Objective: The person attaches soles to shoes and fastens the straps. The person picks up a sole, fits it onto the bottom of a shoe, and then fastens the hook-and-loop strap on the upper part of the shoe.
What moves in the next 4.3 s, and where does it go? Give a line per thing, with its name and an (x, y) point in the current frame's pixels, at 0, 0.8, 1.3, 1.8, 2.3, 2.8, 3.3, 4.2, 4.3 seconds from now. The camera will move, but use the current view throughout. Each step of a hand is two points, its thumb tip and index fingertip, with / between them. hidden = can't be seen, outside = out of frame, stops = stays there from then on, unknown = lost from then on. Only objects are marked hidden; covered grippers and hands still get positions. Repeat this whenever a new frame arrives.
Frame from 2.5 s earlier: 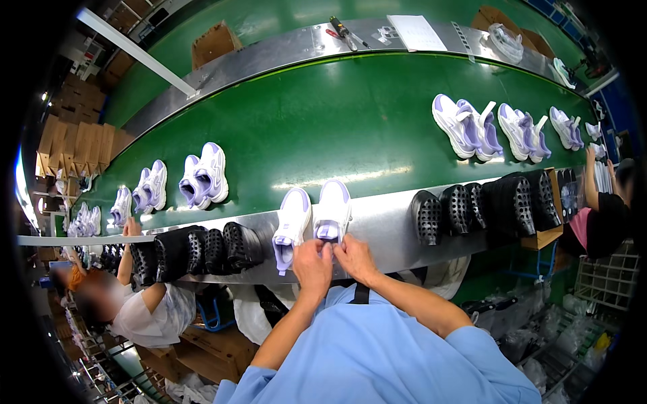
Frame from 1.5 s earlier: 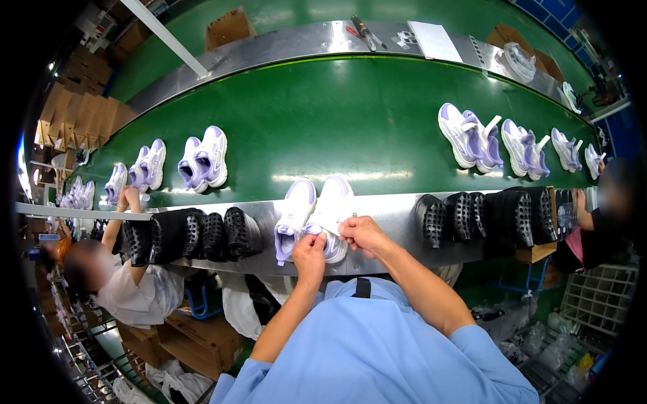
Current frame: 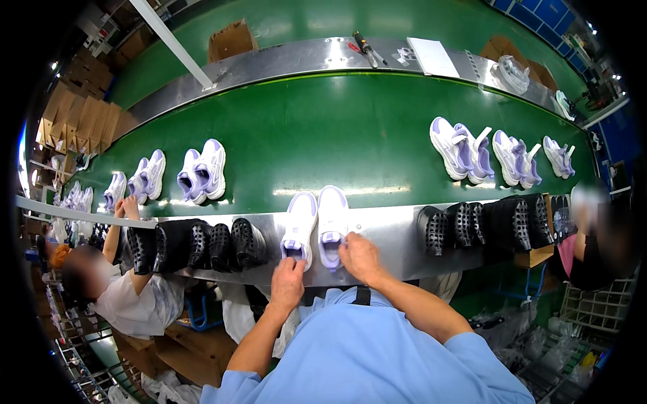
white and lavender sneaker: (298, 228) (258, 155) (243, 166) stops
white and lavender sneaker: (333, 225) (289, 155) (270, 160) stops
white and lavender sneaker: (450, 148) (446, 140) (437, 144) (319, 223) (313, 225) stops
white and lavender sneaker: (475, 154) (478, 144) (467, 145) (363, 222) (373, 235) (373, 235) (341, 230) (360, 226) (359, 225)
black perforated shoe insert: hidden hidden hidden hidden hidden (495, 238) (364, 266) (363, 235) (362, 234)
left hand: (299, 272)/(305, 263) (286, 190)/(282, 171) (296, 264)/(296, 258) (322, 217)/(307, 188) outside outside/(414, 401) (344, 224)/(339, 214) (360, 241)/(343, 219) (360, 241)/(343, 221)
right hand: (342, 248)/(348, 244) (446, 179)/(451, 158) (446, 164)/(447, 165) (330, 254)/(332, 247) (476, 246)/(492, 245) (473, 246)/(487, 247) (373, 275)/(387, 282) (367, 241)/(379, 239) (368, 240)/(379, 238)

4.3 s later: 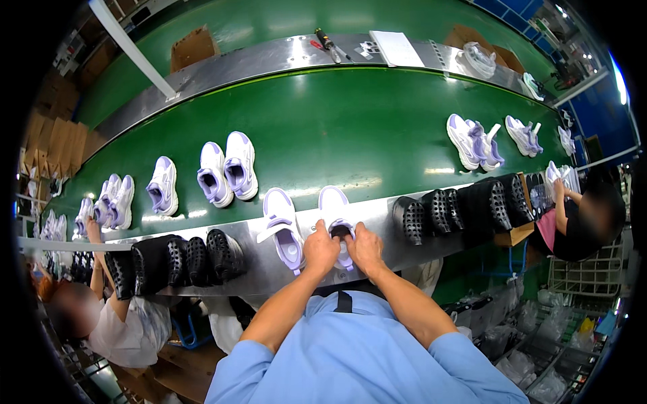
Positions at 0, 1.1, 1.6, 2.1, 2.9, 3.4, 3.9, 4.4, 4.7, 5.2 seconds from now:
white and lavender sneaker: (283, 228) (283, 228) (283, 228) (283, 228) (304, 228) (304, 226) (308, 225) (297, 233) stops
black perforated shoe insert: hidden (163, 269) (294, 253) (312, 272) (315, 236) (307, 239) (312, 238) (298, 242) hidden hidden
left hand: (339, 240)/(320, 221) (181, 281)/(167, 280) (283, 258)/(274, 238) (300, 242)/(299, 237) (306, 229)/(313, 214) (304, 251)/(287, 219) (301, 251)/(298, 225) (288, 252)/(288, 231) stops
right hand: (347, 237)/(357, 234) (335, 263)/(341, 257) (301, 263)/(294, 262) (318, 286)/(336, 272) (319, 257)/(317, 239) (315, 249)/(329, 233) (310, 239)/(325, 235) (314, 231)/(312, 222) (315, 245)/(301, 243) (312, 243)/(295, 237)

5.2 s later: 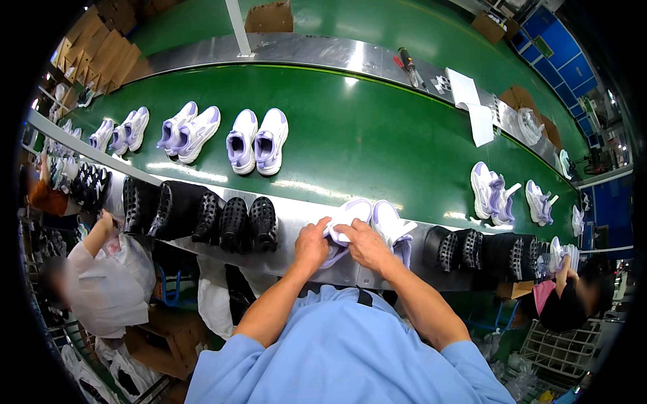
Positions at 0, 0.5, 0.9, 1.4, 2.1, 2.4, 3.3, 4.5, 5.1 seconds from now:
white and lavender sneaker: (342, 230) (340, 229) (347, 226) (335, 234) (332, 249) (328, 255) (318, 262) (325, 220) (325, 220)
left hand: (321, 239)/(326, 219) (324, 241)/(326, 225) (337, 250)/(342, 243) (322, 255)/(322, 238) (301, 257)/(306, 229) (300, 256)/(312, 228) (292, 264)/(295, 241) (363, 249)/(357, 245) (365, 253)/(356, 251)
right hand: (351, 242)/(337, 231) (345, 236)/(339, 230) (352, 228)/(353, 237) (349, 231)/(345, 233) (346, 255)/(345, 254) (339, 256)/(341, 256) (326, 251)/(337, 250) (377, 257)/(392, 247) (382, 256)/(390, 248)

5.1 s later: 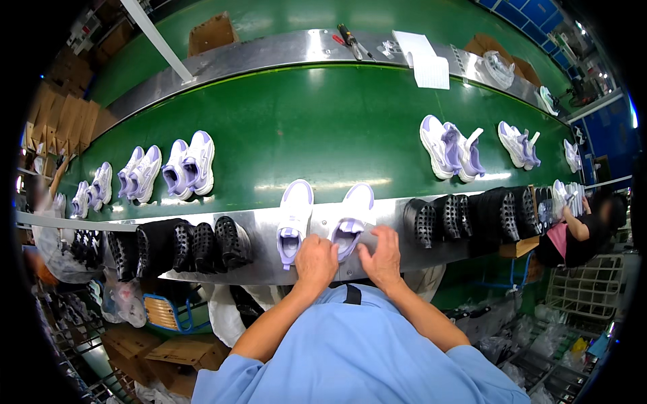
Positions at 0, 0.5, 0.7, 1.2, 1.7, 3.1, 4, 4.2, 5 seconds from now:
white and lavender sneaker: (294, 222) (294, 222) (294, 222) (294, 222) (294, 222) (297, 218) (244, 155) (233, 160) (233, 160)
white and lavender sneaker: (352, 220) (338, 213) (333, 214) (335, 225) (333, 226) (333, 221) (274, 156) (261, 154) (261, 154)
white and lavender sneaker: (436, 146) (436, 146) (436, 146) (436, 146) (436, 146) (436, 146) (421, 145) (418, 148) (305, 222)
white and lavender sneaker: (463, 153) (463, 153) (463, 153) (463, 153) (463, 153) (463, 153) (453, 147) (445, 146) (355, 213)
left hand: (339, 245)/(331, 245) (335, 234)/(328, 242) (336, 236)/(328, 242) (331, 238)/(325, 244) (328, 240)/(325, 247) (303, 265)/(306, 252) (271, 190)/(267, 171) (279, 224)/(275, 211) (328, 232)/(320, 200)
right hand: (358, 244)/(365, 234) (338, 244)/(341, 253) (335, 244)/(340, 250) (348, 220)/(347, 232) (344, 227)/(347, 233) (344, 242)/(349, 238) (424, 180)/(430, 159) (434, 186)/(437, 163) (335, 259)/(338, 247)

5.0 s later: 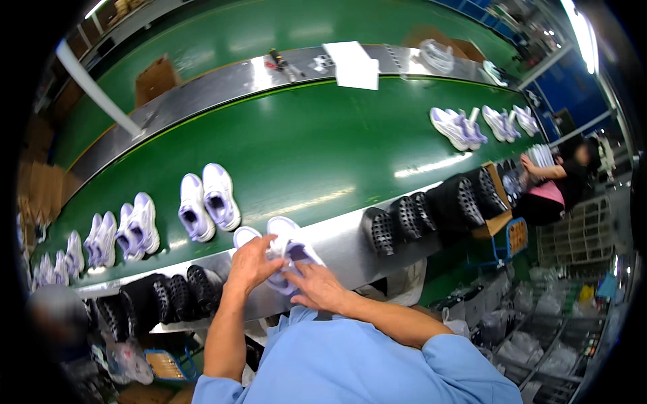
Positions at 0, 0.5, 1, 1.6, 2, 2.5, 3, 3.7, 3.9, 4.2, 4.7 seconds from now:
white and lavender sneaker: (261, 259) (261, 267) (261, 267) (261, 267) (261, 267) (259, 274) (234, 277) (234, 277) (234, 277) (234, 277) (272, 261)
white and lavender sneaker: (295, 245) (311, 250) (303, 254) (309, 254) (311, 253) (309, 247) (305, 257) stops
black perforated shoe insert: hidden (428, 214) (374, 294) (323, 260) (322, 254) (322, 248) hidden hidden hidden hidden hidden
black perforated shoe insert: hidden hidden hidden hidden hidden hidden (158, 306) (234, 285) (259, 310) (285, 302) (300, 268)
left hand: (285, 263)/(272, 234) (318, 263)/(314, 247) (320, 268)/(309, 238) (315, 252)/(315, 242) (322, 265)/(299, 236) (279, 291)/(257, 278) (178, 316)/(167, 316) (239, 310)/(215, 294) (238, 285)/(238, 265) (265, 272)/(262, 267) (287, 257)/(285, 255)
right hand: (299, 286)/(299, 275) (425, 229)/(439, 226) (387, 306)/(396, 302) (320, 270)/(330, 263) (327, 259)/(336, 254) (324, 254)/(335, 251) (342, 266)/(357, 263) (246, 294)/(244, 282) (264, 316)/(262, 299) (293, 320)/(305, 295) (304, 282)/(318, 272)

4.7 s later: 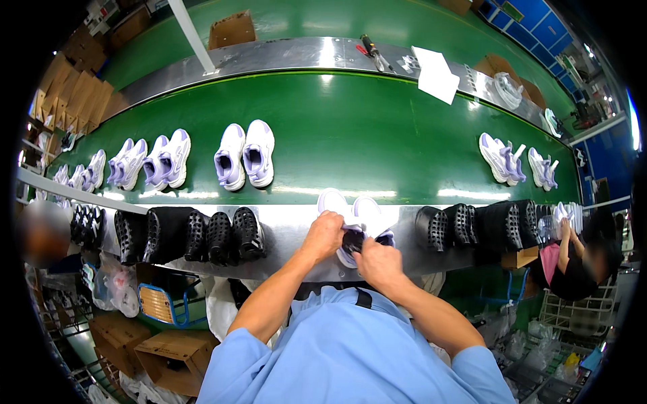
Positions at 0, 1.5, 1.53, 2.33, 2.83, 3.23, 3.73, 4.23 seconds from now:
white and lavender sneaker: (337, 224) (330, 229) (329, 229) (339, 233) (333, 242) (325, 248) (319, 258) (315, 265)
left hand: (342, 228)/(340, 226) (318, 238)/(316, 230) (318, 238)/(316, 229) (336, 269)/(336, 264) (318, 272)/(307, 256) (302, 261)/(302, 233) (305, 263)/(316, 235) (314, 267)/(324, 244)
right hand: (353, 256)/(368, 250) (330, 246)/(325, 237) (328, 245)/(326, 235) (348, 219)/(342, 229) (346, 251)/(347, 244) (347, 257)/(345, 256) (334, 265)/(337, 262) (330, 273)/(338, 269)

